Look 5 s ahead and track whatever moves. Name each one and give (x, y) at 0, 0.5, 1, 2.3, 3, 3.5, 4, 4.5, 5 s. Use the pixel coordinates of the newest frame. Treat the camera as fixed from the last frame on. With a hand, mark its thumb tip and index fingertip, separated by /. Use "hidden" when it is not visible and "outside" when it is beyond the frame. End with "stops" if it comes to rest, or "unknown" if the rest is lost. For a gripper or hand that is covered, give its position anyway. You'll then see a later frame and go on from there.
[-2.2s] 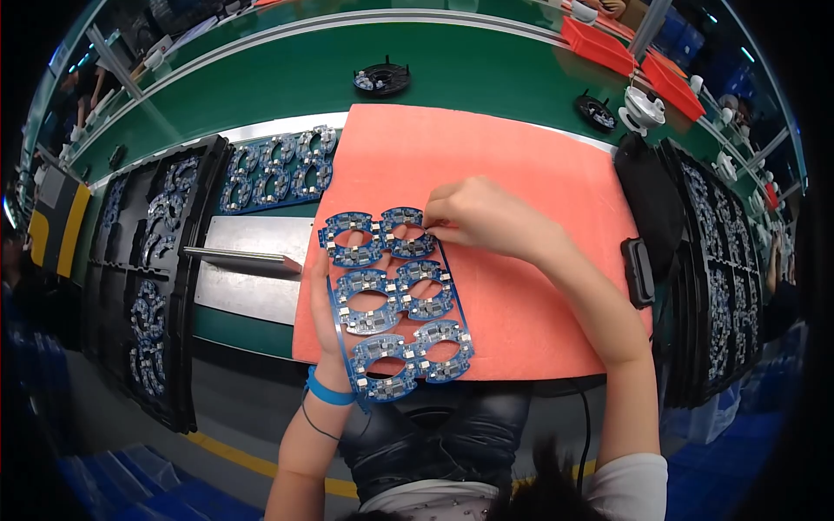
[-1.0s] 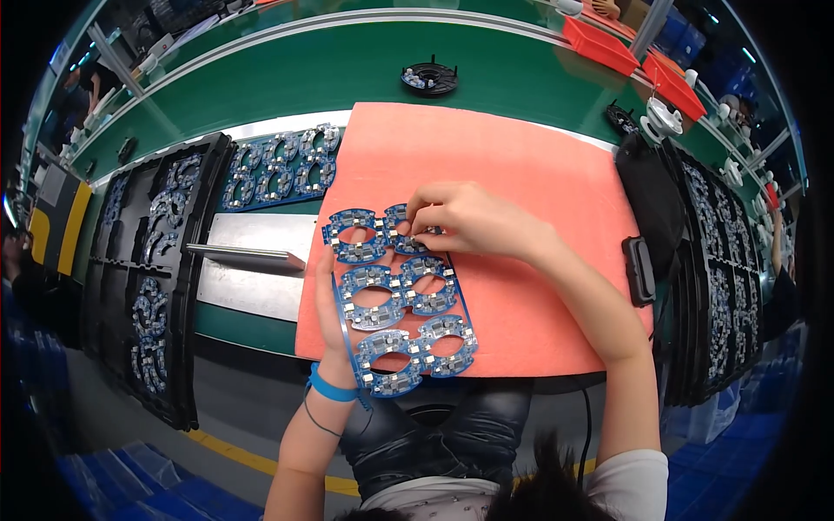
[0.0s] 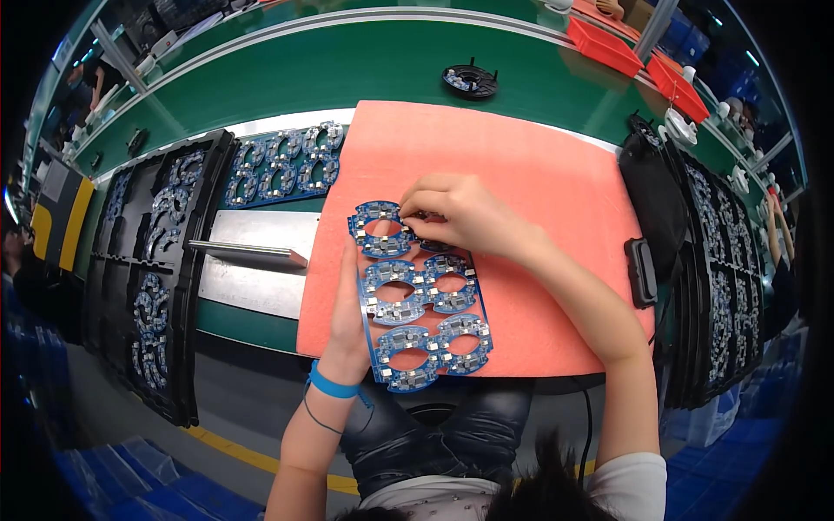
blue circuit board panel with six rings: (421, 288) (430, 289) (428, 287) (442, 281) (450, 284) (450, 281) (444, 286) (446, 278) (437, 268)
left hand: (354, 238)/(421, 230) (353, 235)/(425, 225) (361, 235)/(429, 229) (377, 242)/(420, 229) (393, 243)/(424, 226) (385, 243)/(415, 229) (378, 250)/(405, 229) (391, 267)/(389, 223) (371, 247)/(393, 215)
right hand: (416, 222)/(410, 209) (423, 230)/(425, 210) (429, 226)/(427, 211) (420, 210)/(419, 197) (416, 215)/(417, 198) (405, 223)/(411, 207) (404, 244)/(407, 228) (433, 246)/(431, 237) (420, 263)/(433, 250)

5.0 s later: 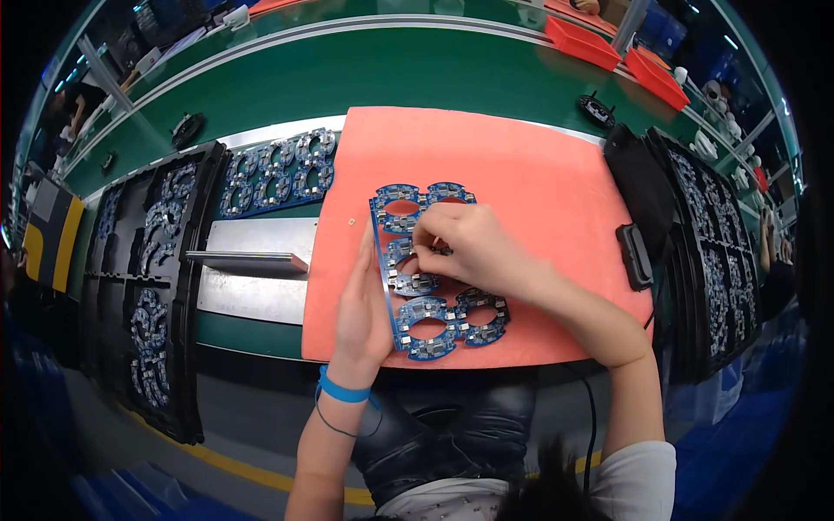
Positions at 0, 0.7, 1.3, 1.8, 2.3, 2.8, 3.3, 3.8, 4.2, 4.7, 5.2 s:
blue circuit board panel with six rings: (437, 264) (434, 263) (434, 264) (411, 269) (418, 263) (415, 263) (411, 268) (429, 260) (431, 261) (429, 257) (405, 258)
left hand: (371, 247)/(389, 216) (373, 251)/(393, 218) (374, 250)/(388, 219) (353, 257)/(377, 238) (353, 251)/(379, 229) (353, 249)/(381, 229) (355, 257)/(380, 237) (362, 247)/(392, 221) (366, 242)/(390, 211) (362, 246)/(384, 215) (360, 288)/(368, 248)
right hand: (419, 260)/(431, 247) (404, 273)/(391, 258) (404, 255)/(398, 245) (425, 262)/(431, 254) (429, 269)/(430, 249) (434, 260)/(432, 251) (420, 258)/(420, 244) (435, 267)/(431, 255) (451, 251)/(448, 238) (467, 266)/(461, 256) (442, 250)/(448, 233)

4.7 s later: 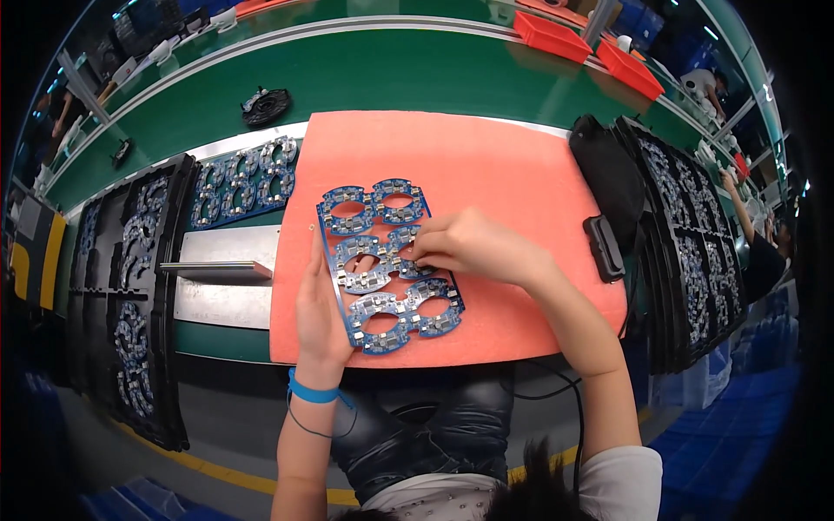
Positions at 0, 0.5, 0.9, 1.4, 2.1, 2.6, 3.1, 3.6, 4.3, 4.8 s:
blue circuit board panel with six rings: (388, 259) (368, 261) (399, 250) (375, 240) (361, 228) stops
left hand: (322, 252)/(344, 220) (323, 292)/(331, 252) (373, 276)/(369, 222) (340, 285)/(350, 241) (333, 290)/(333, 235) (322, 274)/(344, 237) (327, 273)/(335, 233) (334, 268)/(353, 239) (306, 256)/(336, 232) (304, 257)/(337, 229)
right hand: (426, 266)/(420, 257) (403, 252)/(408, 234) (414, 235)/(417, 229) (427, 232)/(425, 218) (419, 231)/(416, 220) (428, 270)/(427, 262) (428, 265)/(421, 254) (409, 259)/(406, 248) (384, 273)/(386, 262) (398, 289)/(387, 274)

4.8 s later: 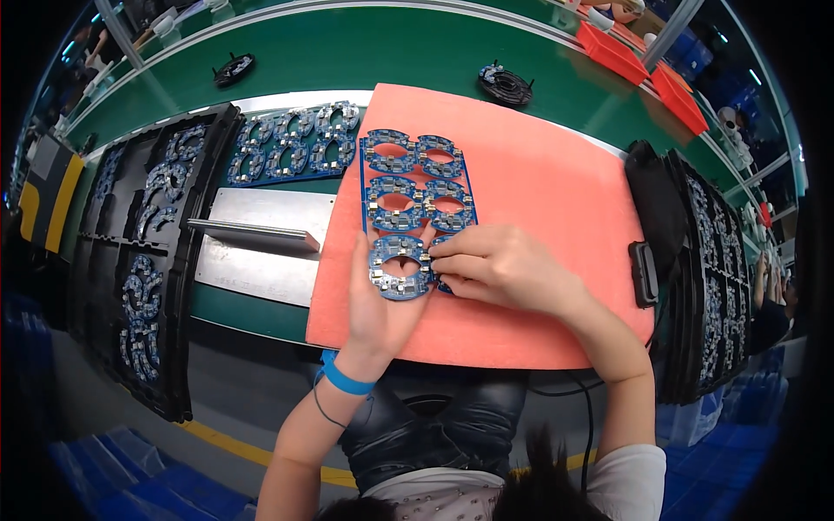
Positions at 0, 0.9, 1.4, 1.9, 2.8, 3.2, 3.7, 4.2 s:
right hand: (454, 280)/(447, 263) (407, 219)/(407, 206) (408, 208)/(408, 198) (400, 214)/(399, 198) (389, 276)/(396, 260) (414, 277)/(418, 263) (440, 267)/(439, 252) (456, 262)/(459, 251)

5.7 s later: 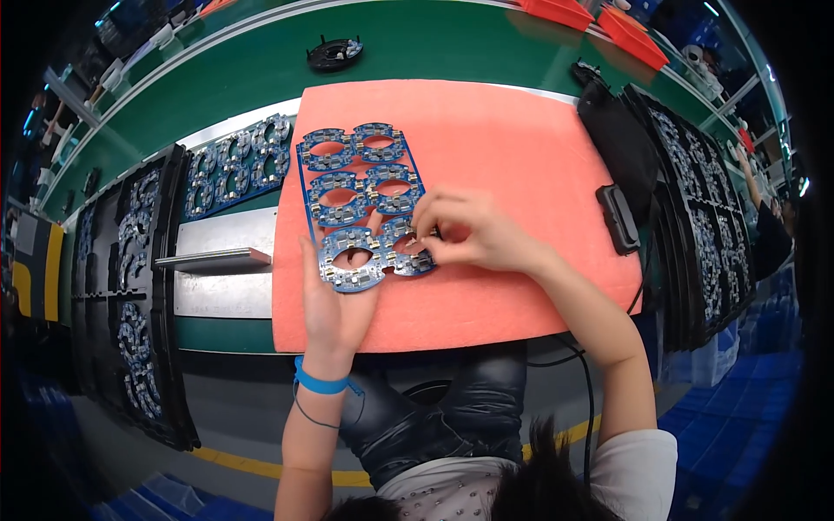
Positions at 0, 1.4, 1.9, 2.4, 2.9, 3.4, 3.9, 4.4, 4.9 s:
blue circuit board panel with six rings: (362, 197) (373, 195) (414, 153) (389, 151) (384, 154) (429, 169) (285, 131) (181, 193) (184, 201)
left hand: (302, 235)/(331, 201) (415, 261)/(366, 205) (430, 201)/(402, 113) (329, 184)/(339, 120) (347, 188)/(351, 156) (405, 219)/(442, 182) (212, 141)/(220, 126) (130, 187)/(135, 191) (123, 187)/(117, 180)
right hand: (432, 249)/(433, 243) (443, 247)/(444, 234) (458, 230)/(456, 220) (458, 183)/(460, 180) (490, 140)/(497, 107) (512, 124)/(505, 117) (445, 106)/(439, 92) (250, 209)/(262, 198) (251, 229)/(259, 214)

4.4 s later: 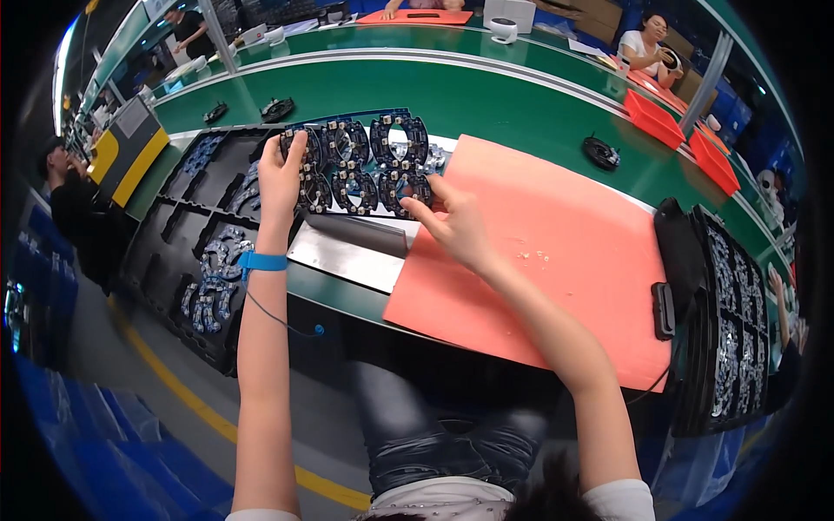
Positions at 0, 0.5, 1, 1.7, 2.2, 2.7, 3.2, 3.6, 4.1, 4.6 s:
blue circuit board panel with six rings: (353, 164) (353, 172) (350, 176) (354, 176) (345, 147) (263, 202) (356, 311) (350, 323) stops
thin circuit board edge strip: hidden hidden hidden hidden (355, 217) (369, 225) (616, 230) (535, 246) (518, 255) (466, 241)
left hand: (306, 135)/(303, 141) (303, 131)/(294, 123) (295, 137)/(286, 126) (297, 139)/(290, 128) (287, 120)/(277, 126) (248, 188)/(257, 177) (403, 244)/(420, 228) (391, 243)/(405, 227) (384, 246)/(402, 229) (387, 247)/(406, 233)
right hand: (409, 204)/(418, 201) (401, 219)/(408, 211) (399, 218)/(413, 211) (396, 160)/(415, 134) (440, 134)/(434, 142) (433, 242)/(422, 232) (629, 265)/(629, 258) (566, 285)/(564, 276) (557, 283)/(553, 274) (525, 240)/(517, 233)

